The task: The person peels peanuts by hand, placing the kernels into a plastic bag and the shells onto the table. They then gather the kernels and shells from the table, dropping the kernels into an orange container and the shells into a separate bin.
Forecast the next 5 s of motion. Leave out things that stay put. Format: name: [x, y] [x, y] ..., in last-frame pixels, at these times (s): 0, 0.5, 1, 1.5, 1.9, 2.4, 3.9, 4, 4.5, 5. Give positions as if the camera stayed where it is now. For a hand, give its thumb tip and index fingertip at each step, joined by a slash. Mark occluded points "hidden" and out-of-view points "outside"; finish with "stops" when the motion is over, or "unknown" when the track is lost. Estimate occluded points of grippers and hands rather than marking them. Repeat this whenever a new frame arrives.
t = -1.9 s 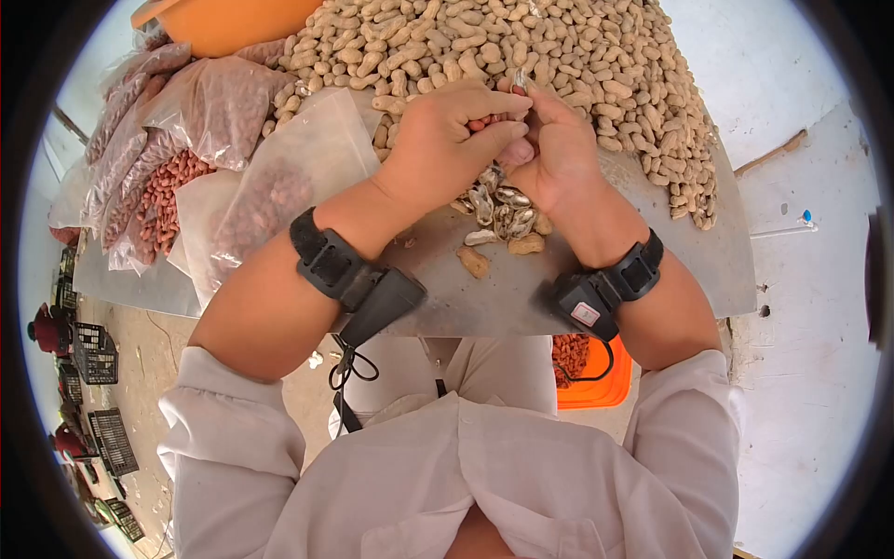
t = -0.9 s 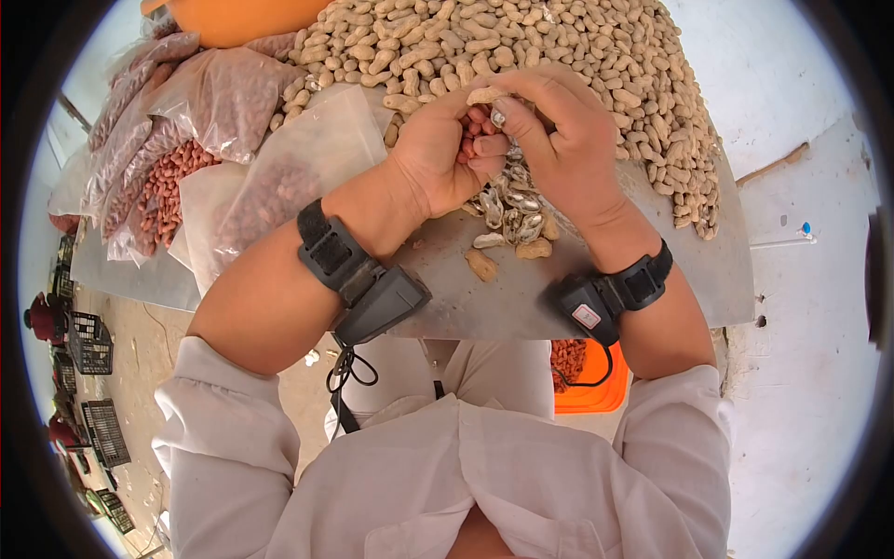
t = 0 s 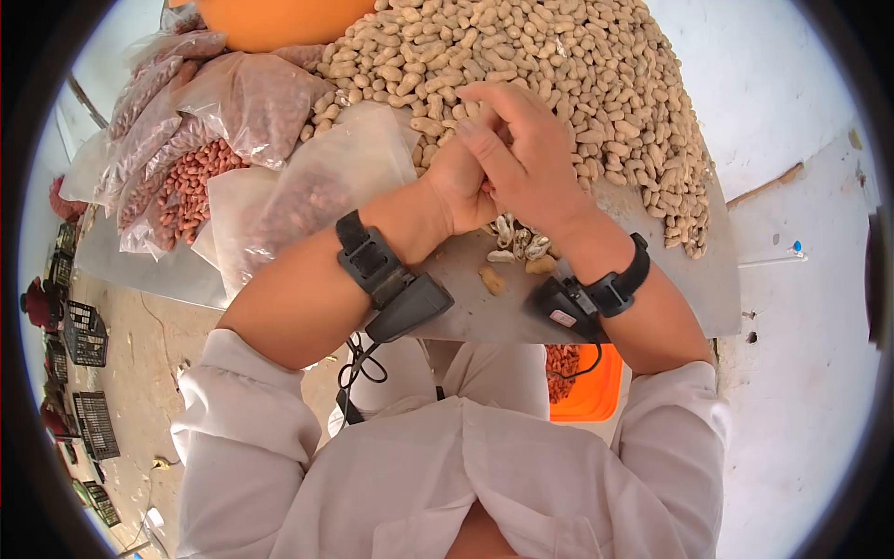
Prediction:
clear plastic bag partly filled with kernels: [307, 196] [307, 196] [307, 196] [380, 214] [368, 210] [381, 215] [351, 208] [339, 196] [252, 140] [344, 159]
handful of red peanut kernels: [480, 153] [485, 169] [491, 186] [497, 197] [458, 180] [471, 175] [378, 151] [345, 161] hidden hidden
left hand: [500, 110]/[520, 134] [529, 104]/[523, 122] [525, 117]/[521, 105] [425, 167]/[422, 156] [388, 162]/[397, 148] [399, 171]/[406, 149] [342, 143]/[345, 123] [300, 130]/[301, 111] [153, 126]/[158, 91] [316, 106]/[329, 93]
right hand: [471, 125]/[470, 93] [530, 114]/[494, 91] [521, 163]/[484, 138] [540, 175]/[500, 155] [498, 149]/[455, 138] [512, 147]/[465, 131] [393, 89]/[360, 109] [347, 71]/[314, 103] outside/[431, 3] [453, 199]/[430, 187]

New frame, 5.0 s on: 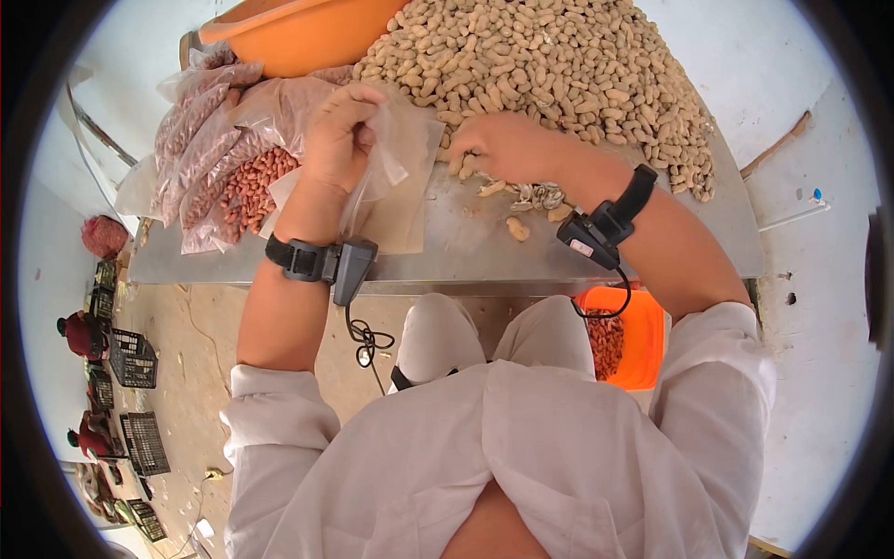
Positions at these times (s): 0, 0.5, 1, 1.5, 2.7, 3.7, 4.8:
clear plastic bag partly filled with kernels: [384, 154] [416, 165] [339, 172] stops
peanut pod: hidden hidden hidden [537, 84] [508, 95] [511, 97] [508, 103]
left hand: [364, 104]/[373, 94] [432, 70]/[445, 58] [433, 76]/[448, 69] [495, 67]/[503, 59] [503, 94]/[511, 92] [504, 103]/[508, 89] [507, 102]/[518, 108]
right hand: [476, 164]/[458, 159] [482, 168]/[460, 162] [505, 229]/[504, 219] [553, 76]/[539, 67] [545, 94]/[542, 93] [525, 97]/[517, 96] [520, 108]/[515, 110]

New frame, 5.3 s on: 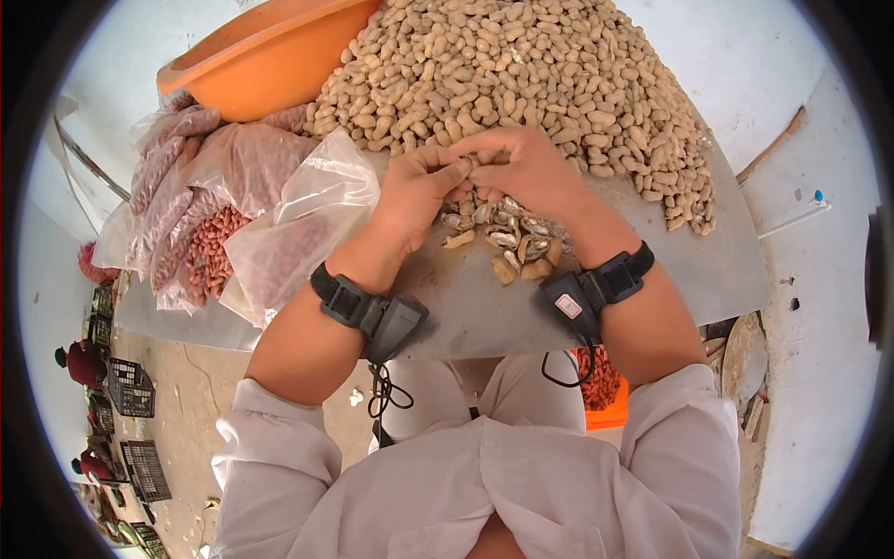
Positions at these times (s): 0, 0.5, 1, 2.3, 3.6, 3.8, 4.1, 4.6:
peanut pod: [468, 161] [476, 132] [459, 153] hidden hidden hidden hidden hidden
few red peanut kernels: hidden [462, 145] [445, 173] hidden hidden [430, 162] [455, 173] hidden
left hand: [459, 161]/[468, 164] [444, 142]/[461, 137] [443, 148]/[451, 160] [425, 139]/[436, 124] [465, 146]/[473, 138] [464, 152]/[468, 145] [486, 172]/[494, 171] [482, 161]/[495, 158]
right hand: [471, 175]/[457, 158] [476, 150]/[467, 116] [473, 163]/[443, 133] [485, 202]/[461, 201] [468, 162]/[460, 129] [473, 147]/[459, 140] [463, 137]/[479, 161] [476, 130]/[463, 145]

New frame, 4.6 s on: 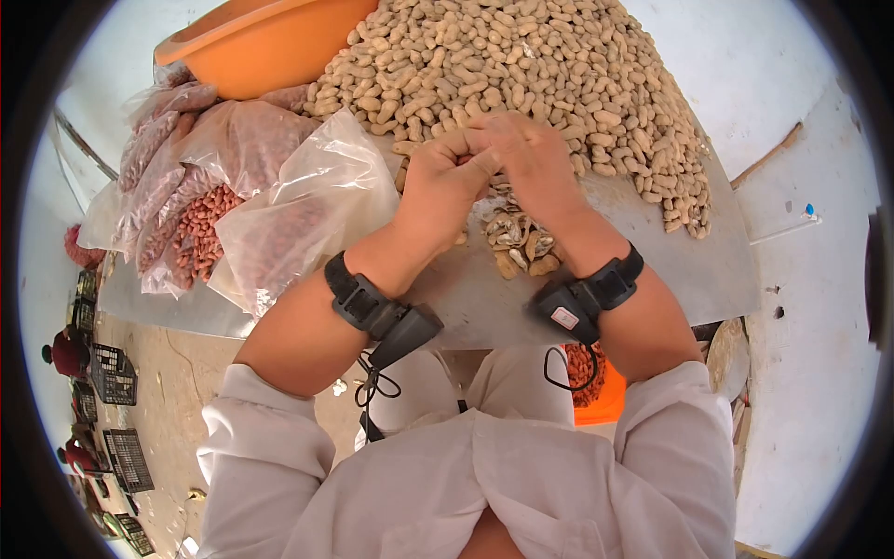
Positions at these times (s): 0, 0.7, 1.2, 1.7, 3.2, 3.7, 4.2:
left hand: [497, 150]/[510, 148] [475, 136]/[485, 129] [471, 140]/[475, 135] [461, 152]/[457, 142] [468, 131]/[475, 145] [474, 123]/[477, 159] [460, 116]/[468, 158]
right hand: [495, 118]/[477, 133] [494, 130]/[470, 118] [486, 139]/[465, 121] [473, 141]/[459, 130] [488, 129]/[480, 124] [477, 140]/[475, 142] [479, 143]/[478, 146]

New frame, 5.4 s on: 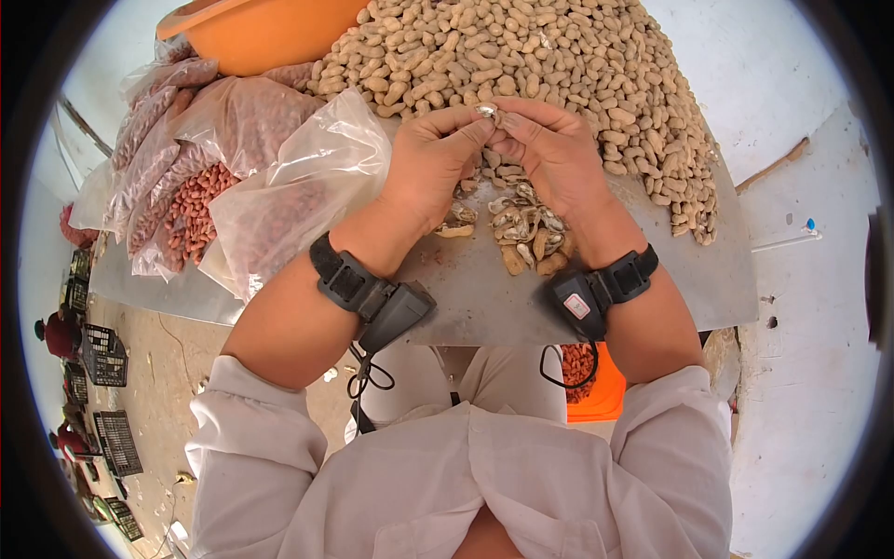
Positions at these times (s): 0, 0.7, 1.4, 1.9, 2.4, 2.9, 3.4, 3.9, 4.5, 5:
peanut pod: [487, 112] [494, 107] [492, 119] [501, 126] [485, 129] hidden hidden hidden hidden hidden
left hand: [491, 122]/[496, 119] [491, 126]/[503, 133] [492, 131]/[489, 138] [496, 131]/[494, 132] [475, 132]/[491, 147] [431, 99]/[451, 100] [443, 102]/[462, 101] [492, 122]/[499, 120] [483, 120]/[487, 135] [493, 128]/[487, 135]
right hand: [507, 117]/[495, 102] [506, 118]/[490, 110] [500, 118]/[488, 120] [525, 104]/[502, 118] [498, 125]/[485, 119] [504, 134]/[501, 146] [495, 161]/[499, 155] [512, 122]/[501, 109] [498, 124]/[483, 116] [503, 121]/[496, 118]

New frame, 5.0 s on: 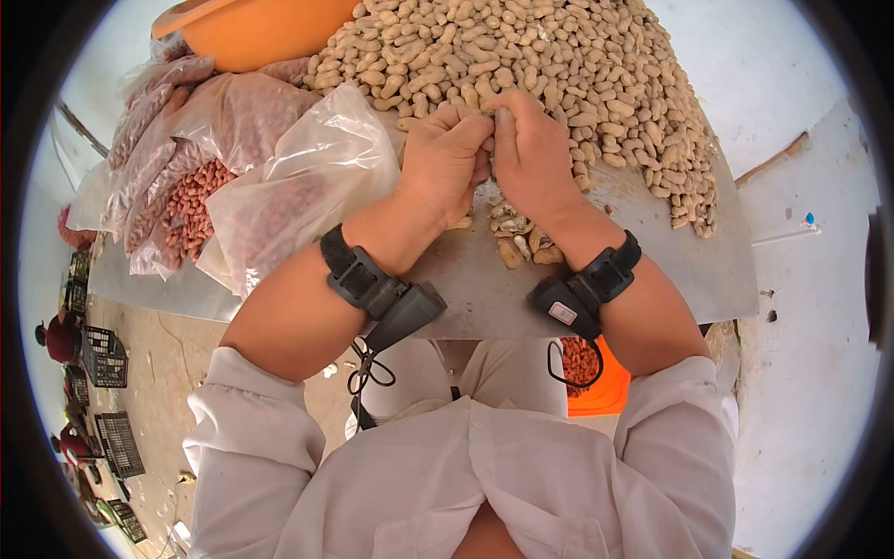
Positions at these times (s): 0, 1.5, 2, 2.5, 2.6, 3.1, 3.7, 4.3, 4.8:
peanut pod: hidden hidden hidden [522, 113] [511, 101] [489, 106] [489, 115] [492, 119] [497, 116]
left hand: [490, 120]/[485, 126] [451, 103]/[467, 107] [441, 100]/[467, 94] [451, 97]/[474, 98] [472, 108]/[486, 106] [488, 113]/[496, 109] [483, 121]/[484, 120] [485, 121]/[488, 125] [493, 117]/[498, 120]
right hand: [501, 112]/[494, 109] [505, 127]/[501, 111] [518, 149]/[506, 137] [516, 123]/[505, 111] [514, 112]/[507, 98] [501, 119]/[497, 106] [500, 125]/[495, 124] [497, 127]/[501, 123] [508, 118]/[512, 120]

